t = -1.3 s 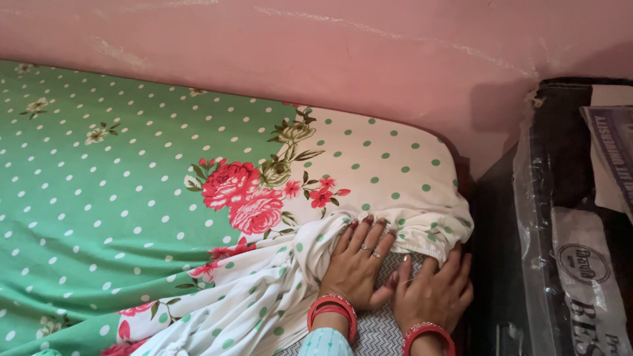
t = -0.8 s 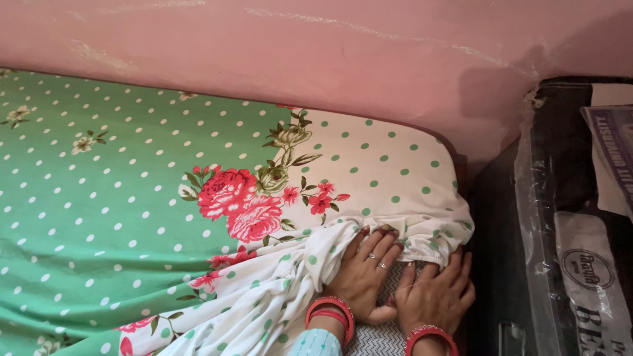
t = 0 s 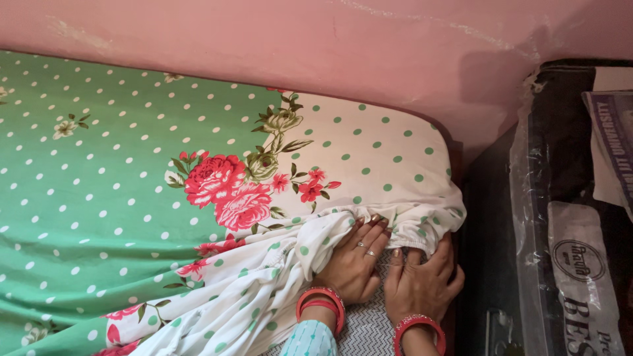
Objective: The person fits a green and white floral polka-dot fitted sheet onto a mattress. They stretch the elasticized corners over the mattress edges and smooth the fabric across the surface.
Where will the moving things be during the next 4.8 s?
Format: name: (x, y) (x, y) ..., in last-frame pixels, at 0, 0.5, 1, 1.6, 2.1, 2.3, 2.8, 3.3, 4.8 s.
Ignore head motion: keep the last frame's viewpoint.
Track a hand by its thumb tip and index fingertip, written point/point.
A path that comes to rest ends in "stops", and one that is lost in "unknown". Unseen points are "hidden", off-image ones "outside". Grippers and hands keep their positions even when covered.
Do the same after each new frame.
green and white floral polka-dot fitted sheet: (200, 193) (199, 197) (201, 199) (202, 194) (197, 191) (195, 194) (202, 193) (215, 181) (216, 174)
left hand: (378, 275)/(386, 228) (376, 272)/(381, 231) (375, 270)/(382, 230) (378, 269)/(383, 220) (377, 273)/(377, 230) (385, 284)/(386, 240) (390, 238)/(360, 188) (384, 215)/(363, 180) (381, 210)/(362, 177)
right hand: (397, 254)/(418, 240) (416, 293)/(420, 269) (453, 301)/(447, 293) (447, 205)/(447, 189) (393, 187)/(373, 154) (393, 185)/(371, 151) (396, 167)/(375, 135) (404, 174)/(404, 134) (459, 137)/(455, 133)

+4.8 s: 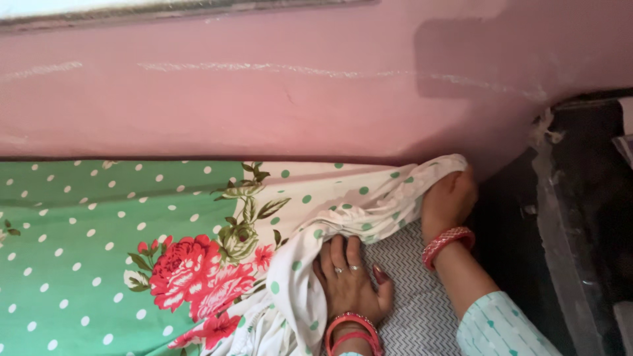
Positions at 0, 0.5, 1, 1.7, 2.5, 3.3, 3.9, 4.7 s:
green and white floral polka-dot fitted sheet: (178, 262) (174, 263) (177, 261) (172, 267) (174, 263) (172, 271) (170, 277) (171, 279)
right hand: (457, 170)/(452, 163) (423, 160)/(416, 149) (419, 168)/(413, 151) (452, 198)/(459, 201) (459, 181)/(468, 185) (393, 230)/(412, 193) (390, 250)/(417, 213) (386, 244)/(413, 210)

